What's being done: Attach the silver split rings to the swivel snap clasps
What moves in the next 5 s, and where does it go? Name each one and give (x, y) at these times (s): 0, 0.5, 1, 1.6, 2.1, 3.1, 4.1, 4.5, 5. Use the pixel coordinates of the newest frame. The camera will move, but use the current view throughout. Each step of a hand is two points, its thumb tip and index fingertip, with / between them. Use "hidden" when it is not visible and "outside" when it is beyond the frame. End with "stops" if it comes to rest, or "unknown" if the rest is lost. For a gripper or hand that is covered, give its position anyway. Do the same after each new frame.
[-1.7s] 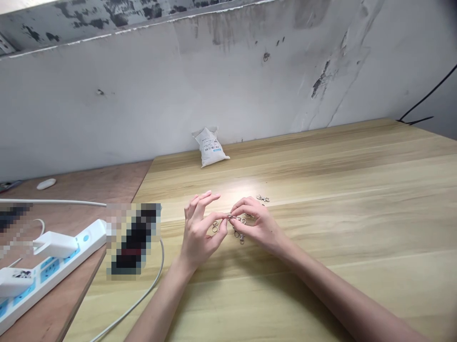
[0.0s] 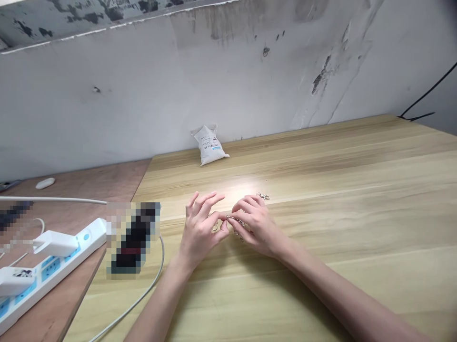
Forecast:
silver swivel snap clasp: (229, 217) (230, 214) (228, 213) (227, 216) (227, 219) (228, 217) (230, 216) (239, 210) (247, 210)
silver split ring: (226, 219) (225, 214) (223, 214) (222, 217) (222, 220) (225, 219) (224, 218) (213, 218) (212, 221)
left hand: (223, 217)/(226, 220) (219, 214)/(222, 218) (219, 213)/(220, 217) (220, 216)/(220, 220) (220, 218)/(222, 223) (221, 217)/(224, 222) (220, 219)/(222, 224) (209, 216)/(209, 219) (207, 220)/(208, 223)
right hand: (232, 219)/(231, 225) (233, 216)/(230, 217) (234, 214)/(228, 214) (235, 215)/(230, 215) (233, 218)/(228, 219) (231, 218)/(229, 215) (237, 213)/(234, 218) (242, 206)/(241, 211) (252, 208)/(249, 209)

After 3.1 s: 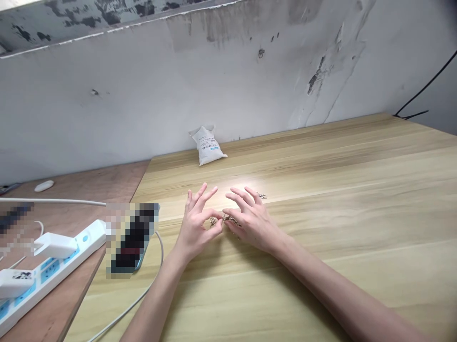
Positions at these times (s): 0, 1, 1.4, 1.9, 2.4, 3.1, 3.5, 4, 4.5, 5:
silver swivel snap clasp: (226, 217) (227, 215) (236, 209) (244, 209) (246, 212) hidden hidden hidden hidden hidden
silver split ring: (222, 219) (222, 218) (210, 218) (210, 220) (211, 221) hidden hidden hidden hidden hidden
left hand: (219, 217)/(221, 221) (218, 219)/(219, 223) (206, 216)/(207, 219) (205, 219)/(206, 223) (206, 218)/(208, 221) (226, 219)/(228, 220) (223, 216)/(227, 221) (224, 215)/(229, 219) (224, 216)/(228, 219) (223, 220)/(232, 218)
right hand: (228, 217)/(226, 214) (234, 212)/(231, 217) (239, 205)/(238, 210) (249, 207)/(246, 208) (249, 211)/(250, 215) (233, 218)/(231, 220) (234, 218)/(233, 218) (231, 219)/(226, 219) (232, 217)/(233, 222) (230, 213)/(232, 222)

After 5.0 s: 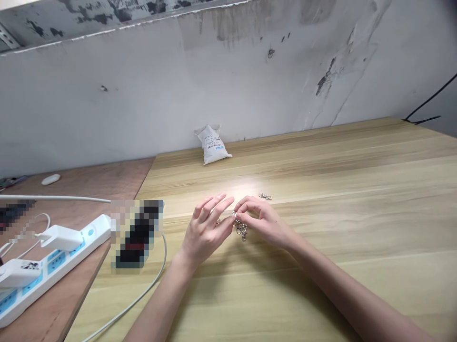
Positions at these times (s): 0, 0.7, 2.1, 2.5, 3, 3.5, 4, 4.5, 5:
silver swivel snap clasp: (236, 215) (236, 214) (230, 211) (225, 214) (232, 215) (232, 217) (234, 218) stops
silver split ring: hidden hidden (225, 211) (223, 214) (229, 215) stops
left hand: (229, 220)/(237, 218) (231, 220)/(238, 218) (221, 210)/(223, 214) (220, 213)/(222, 216) (226, 215)/(228, 218) (225, 215)/(228, 218) (228, 217)/(232, 220) (228, 218)/(231, 222) (225, 216)/(228, 221)
right hand: (236, 213)/(238, 222) (236, 214)/(238, 221) (240, 212)/(232, 212) (238, 220)/(233, 224) (230, 224)/(230, 207) (234, 217)/(233, 216) (236, 217)/(231, 217) (240, 225)/(236, 225) (242, 215)/(245, 220)

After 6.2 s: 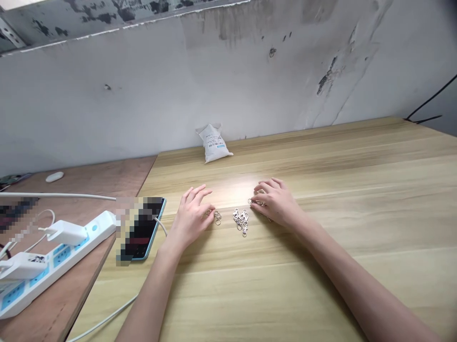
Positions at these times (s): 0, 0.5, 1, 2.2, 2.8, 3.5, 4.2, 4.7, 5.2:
silver swivel snap clasp: hidden hidden (236, 217) (233, 213) (232, 212) (232, 210) (233, 206) (233, 210) (231, 214)
left hand: (212, 210)/(213, 212) (223, 212)/(226, 214) (232, 215)/(234, 218) (229, 214)/(232, 216) (226, 212)/(229, 214) stops
right hand: (252, 202)/(255, 204) (247, 205)/(247, 207) (238, 211)/(239, 214) (235, 212)/(233, 215) (234, 212)/(234, 213) (234, 214)/(235, 217) (239, 206)/(235, 210) (242, 205)/(237, 211) (239, 216)/(232, 219)

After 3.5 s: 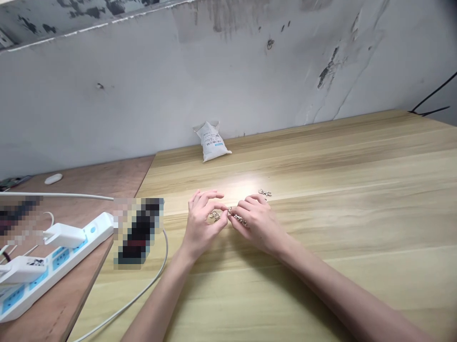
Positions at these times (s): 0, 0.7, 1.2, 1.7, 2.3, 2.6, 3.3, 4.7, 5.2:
silver swivel snap clasp: (230, 210) (230, 207) (231, 210) (229, 214) (229, 210) (230, 209) (230, 206) (262, 204) hidden
silver split ring: hidden (227, 209) (227, 211) (227, 212) (226, 211) (227, 210) (225, 210) (213, 215) hidden
left hand: (223, 211)/(226, 213) (223, 211)/(226, 213) (224, 213)/(227, 215) (224, 213)/(226, 214) (222, 213)/(225, 214) (222, 212)/(225, 214) (222, 213)/(225, 215) (204, 213)/(210, 215) (207, 211)/(212, 213)
right hand: (231, 214)/(233, 217) (236, 207)/(232, 210) (239, 206)/(235, 211) (237, 217)/(230, 220) (233, 212)/(231, 214) (236, 209)/(233, 211) (238, 211)/(230, 206) (268, 195)/(267, 198) (269, 218)/(268, 218)

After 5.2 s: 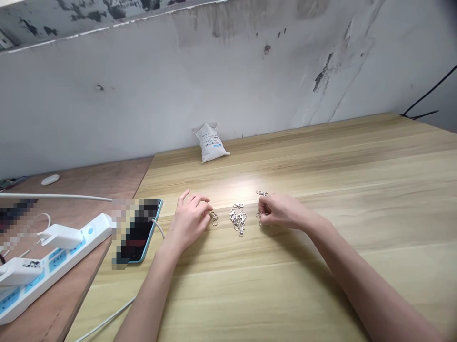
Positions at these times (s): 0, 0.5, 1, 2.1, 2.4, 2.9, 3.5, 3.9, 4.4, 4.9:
silver swivel snap clasp: (260, 216) (243, 210) (250, 217) (234, 211) (232, 212) (230, 213) (230, 215) (230, 216) (231, 217) (229, 208)
left hand: (206, 211)/(211, 213) (223, 216)/(229, 214) (223, 215)/(227, 216) (232, 217)/(234, 218) (230, 216)/(232, 218) (224, 212)/(227, 214) (223, 212)/(227, 214) (224, 214)/(227, 217) (226, 215)/(230, 218) (219, 212)/(223, 216)
right hand: (266, 218)/(266, 217) (246, 211)/(243, 216) (259, 217)/(257, 219) (237, 217)/(237, 219) (236, 217)/(234, 219) (231, 218)/(229, 207) (231, 221)/(226, 217) (232, 220)/(231, 224) (230, 221)/(225, 221) (236, 211)/(229, 211)

